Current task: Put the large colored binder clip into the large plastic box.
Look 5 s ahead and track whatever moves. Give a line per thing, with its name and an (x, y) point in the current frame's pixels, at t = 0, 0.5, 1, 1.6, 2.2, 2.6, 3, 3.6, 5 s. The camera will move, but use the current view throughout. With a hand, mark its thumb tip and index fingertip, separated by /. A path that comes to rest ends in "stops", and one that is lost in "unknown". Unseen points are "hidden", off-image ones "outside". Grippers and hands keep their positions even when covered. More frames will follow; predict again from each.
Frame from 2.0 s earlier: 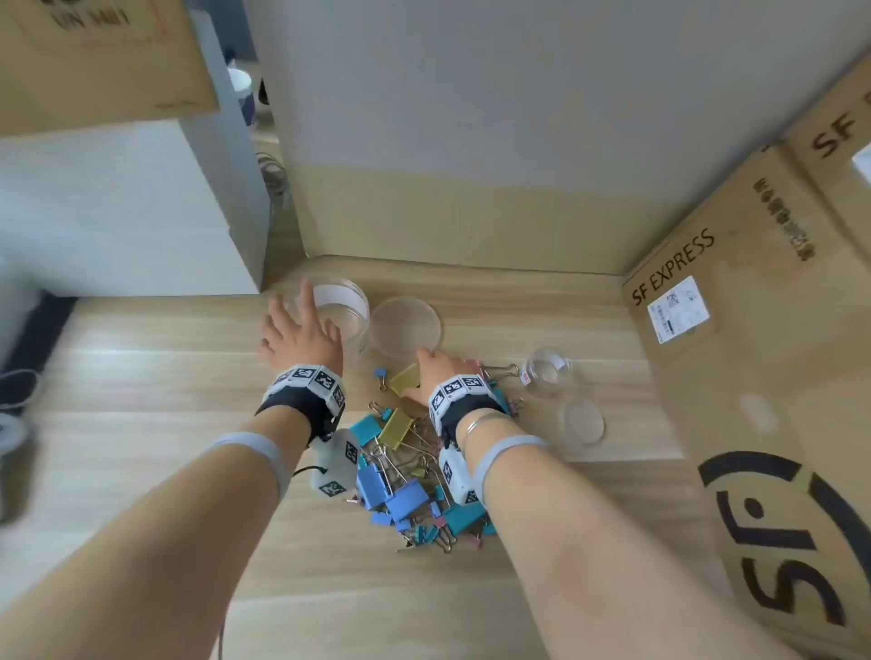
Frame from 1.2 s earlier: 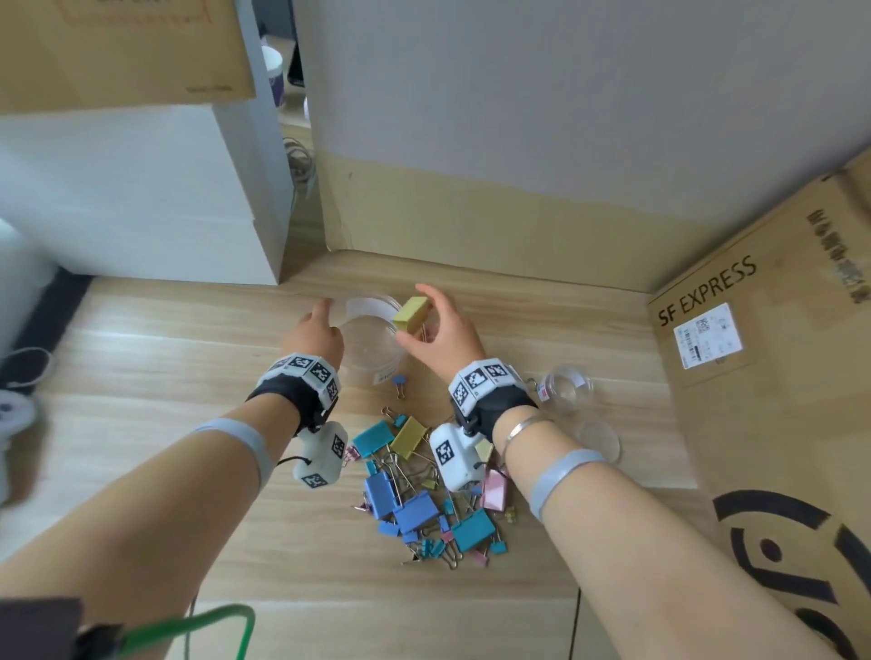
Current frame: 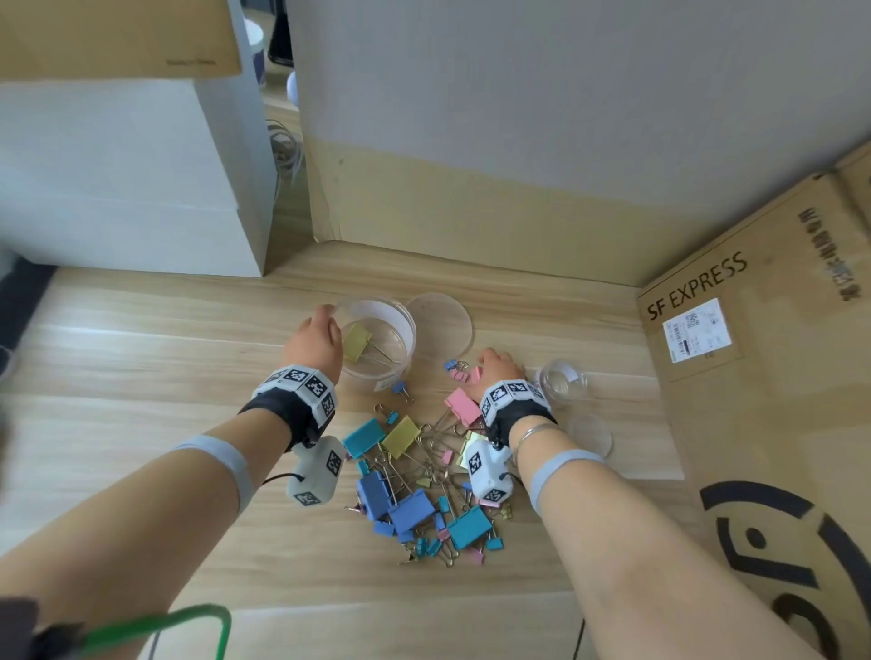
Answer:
large pink binder clip: (475, 373) (463, 368) (368, 330) (386, 354) (396, 353) stops
large teal binder clip: (363, 438) (363, 438) (363, 438) (363, 438) (363, 438) (363, 438) (379, 433) hidden (380, 366)
large yellow binder clip: (400, 437) (400, 437) (400, 437) (400, 437) (400, 437) (396, 439) (403, 436) hidden (420, 323)
left hand: (328, 318)/(329, 307) (330, 320)/(329, 309) (328, 319)/(332, 307) (330, 318)/(336, 306) (321, 323)/(320, 330) (347, 406)/(345, 408) (375, 456)/(395, 416) (373, 435)/(408, 398) (344, 300)/(350, 288)
right hand: (465, 385)/(479, 364) (464, 349)/(462, 351) (355, 293)/(351, 300) (384, 327)/(372, 330) (434, 339)/(443, 355) (394, 448)/(394, 416) (402, 445)/(398, 420) (403, 418)/(405, 405) (421, 312)/(424, 313)

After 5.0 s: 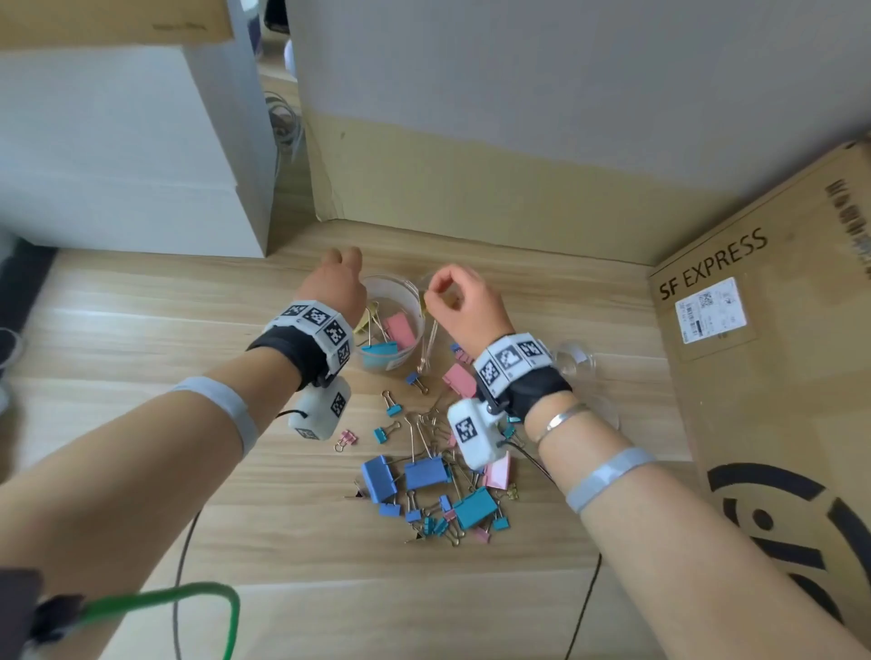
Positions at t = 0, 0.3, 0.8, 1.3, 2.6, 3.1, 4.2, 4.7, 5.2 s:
large yellow binder clip: (426, 305) (369, 304) (366, 327) (366, 327) (366, 327) (366, 327) hidden hidden hidden
large pink binder clip: (459, 380) (459, 380) (459, 380) (454, 385) (378, 298) (386, 302) stops
large blue binder clip: (426, 472) (426, 472) (426, 472) (426, 472) (426, 472) (426, 472) (394, 283) (404, 311) (392, 311)
large yellow binder clip: (479, 438) (479, 438) (479, 438) (479, 438) (479, 438) (479, 438) (452, 394) (467, 357) (396, 325)
left hand: (348, 281)/(354, 269) (343, 286)/(348, 282) (354, 290)/(354, 269) (354, 320)/(371, 270) (341, 322)/(368, 274) (448, 420)/(469, 408) (414, 284)/(387, 261) (389, 310)/(378, 303) (344, 276)/(352, 276)
right hand: (427, 294)/(430, 295) (365, 308)/(360, 304) (431, 295)/(424, 297) (461, 406)/(441, 371) (398, 310)/(386, 276) (462, 425)/(466, 405) (451, 401)/(448, 355) (458, 353)/(462, 315) (391, 334)/(386, 304)

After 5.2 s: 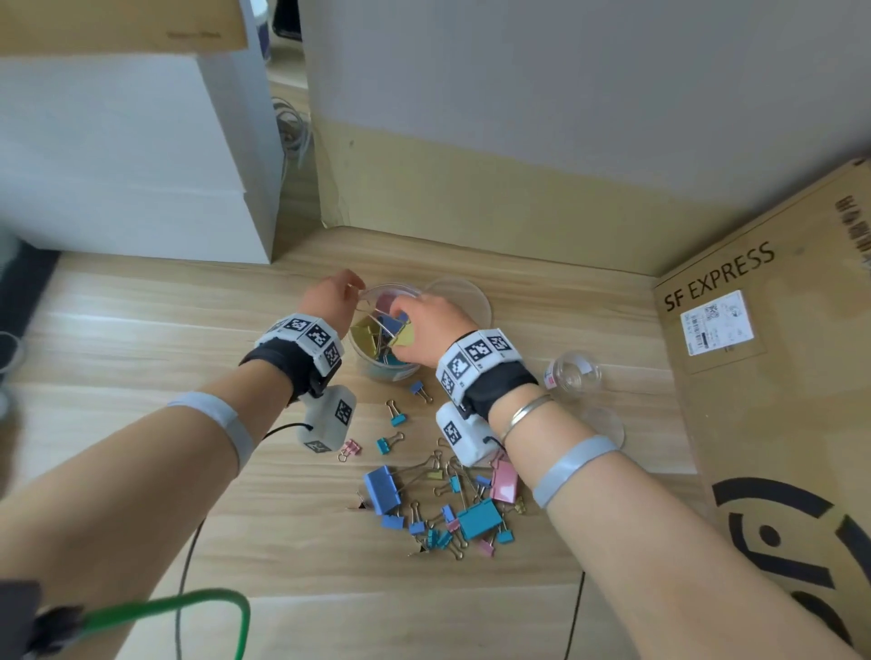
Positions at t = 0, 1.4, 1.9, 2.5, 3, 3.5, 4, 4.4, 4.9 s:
large yellow binder clip: (403, 335) (389, 331) (375, 350) stops
large blue binder clip: (382, 490) (382, 490) (382, 490) (382, 490) (382, 490) (405, 473) (414, 332) (422, 346) (422, 346)
large teal binder clip: hidden hidden (520, 417) (512, 409) (507, 402) (494, 376) (489, 363) (459, 319) (390, 336)
left hand: (351, 284)/(358, 284) (363, 287)/(363, 289) (380, 298)/(377, 278) (446, 379)/(462, 367) (407, 499)/(419, 450) (434, 439)/(430, 434) (389, 305)/(386, 308) (385, 290)/(391, 294) (358, 294)/(365, 272)
right hand: (397, 344)/(393, 313) (398, 312)/(376, 316) (431, 306)/(417, 317) (517, 429)/(495, 392) (505, 417)/(491, 373) (489, 386)/(477, 345) (481, 371)/(477, 331) (450, 328)/(447, 288) (381, 344)/(379, 315)

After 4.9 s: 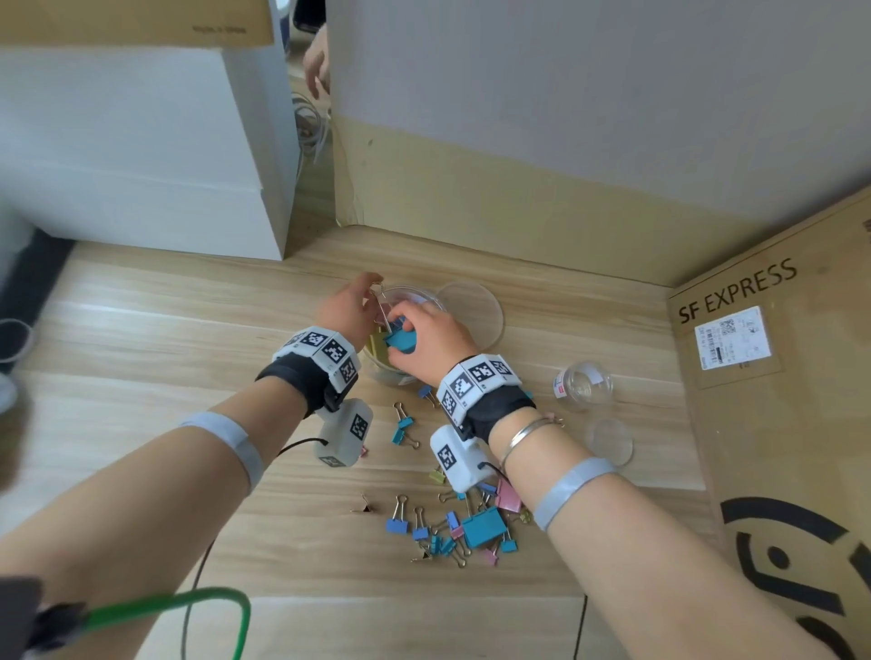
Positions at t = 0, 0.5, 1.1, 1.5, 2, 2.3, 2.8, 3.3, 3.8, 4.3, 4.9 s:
large teal binder clip: (401, 340) (405, 356) (411, 362) stops
large pink binder clip: (509, 495) (509, 495) (509, 495) (513, 496) (509, 405) (450, 335) (422, 340) stops
large teal binder clip: (483, 527) (483, 527) (483, 527) (483, 527) (483, 527) (483, 527) (483, 527) (477, 531) (493, 488) (411, 344) (389, 343)
left hand: (370, 295)/(378, 273) (379, 306)/(389, 279) (379, 304)/(386, 276) (376, 303)/(386, 278) (379, 297)/(385, 283) (373, 293)/(379, 295) (373, 294)/(379, 295) (370, 298)/(374, 299) (370, 301)/(375, 300) (366, 297)/(376, 300) (398, 333)/(379, 291)
right hand: (393, 347)/(391, 318) (412, 347)/(393, 329) (498, 421)/(499, 423) (517, 486)/(518, 468) (510, 381)/(498, 380) (454, 313)/(445, 316) (455, 316)/(449, 327) (481, 513)/(481, 496) (492, 470)/(484, 468) (432, 336)/(432, 338) (486, 309)/(482, 299)

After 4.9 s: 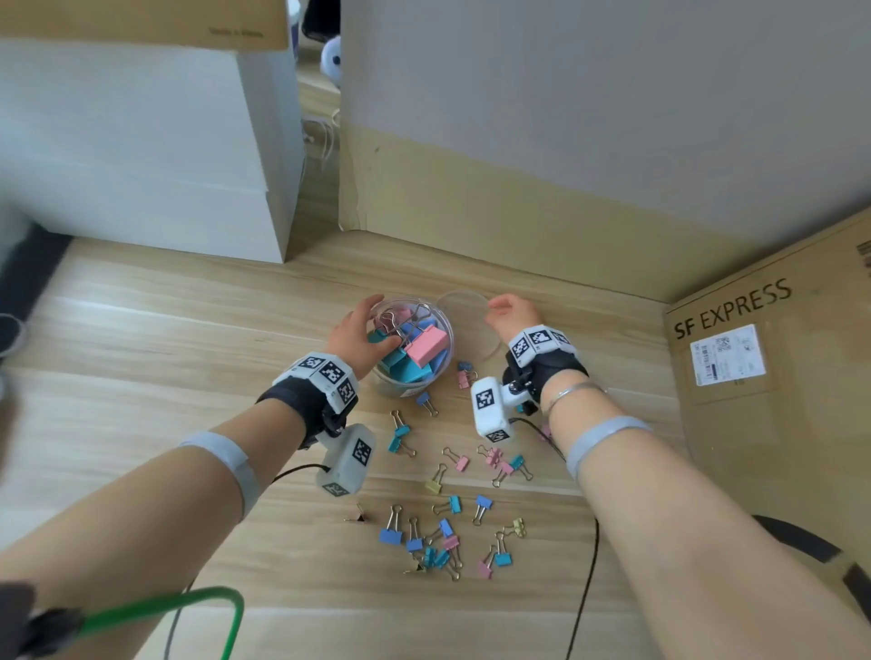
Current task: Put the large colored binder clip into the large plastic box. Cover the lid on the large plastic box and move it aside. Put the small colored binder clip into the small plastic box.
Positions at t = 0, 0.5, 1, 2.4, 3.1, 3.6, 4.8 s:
large clear plastic box: (410, 346) (410, 346) (400, 347) (397, 348) (423, 272) stops
large clear round lid: (467, 324) (460, 318) (406, 327) (399, 338) (425, 258) stops
small clear plastic box: (589, 395) (589, 395) (589, 395) (589, 395) (589, 395) (589, 395) (476, 385)
large pink binder clip: (426, 344) (426, 344) hidden hidden (442, 275) stops
large teal binder clip: (388, 350) (383, 351) (383, 350) (388, 358) (405, 278) stops
left hand: (398, 340)/(380, 297) (364, 313)/(380, 300) (372, 354)/(365, 316) (407, 390)/(369, 307) (408, 318)/(384, 234) (405, 309)/(383, 259) (425, 402)/(440, 396)
right hand: (486, 318)/(482, 308) (463, 344)/(449, 285) (395, 376)/(376, 292) (390, 395)/(376, 297) (436, 274)/(453, 251) (479, 299)/(486, 274) (484, 361)/(496, 350)

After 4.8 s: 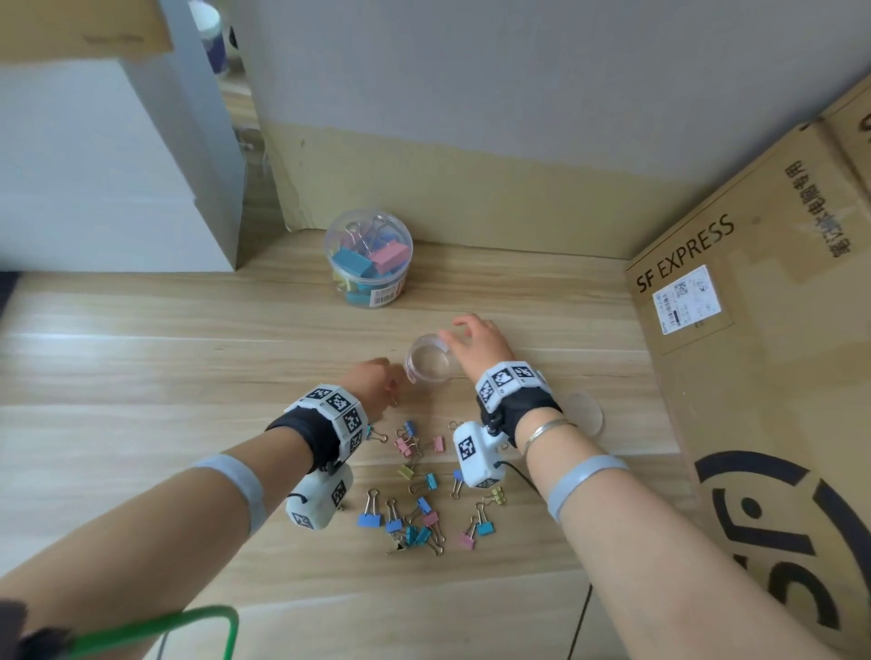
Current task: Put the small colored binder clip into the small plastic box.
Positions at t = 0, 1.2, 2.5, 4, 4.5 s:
bunch of small colored binder clips: (407, 440) (438, 432) (445, 366) (434, 376) (434, 376)
small teal binder clip: hidden hidden (400, 427) hidden (404, 449)
left hand: (388, 385)/(405, 379) (415, 444)/(425, 411) (444, 380)/(452, 331) (417, 420)/(405, 392) (406, 448)/(426, 427)
right hand: (440, 337)/(453, 325) (435, 445)/(437, 417) (437, 439)/(431, 416) (445, 435)/(437, 429) (445, 484)/(424, 443)

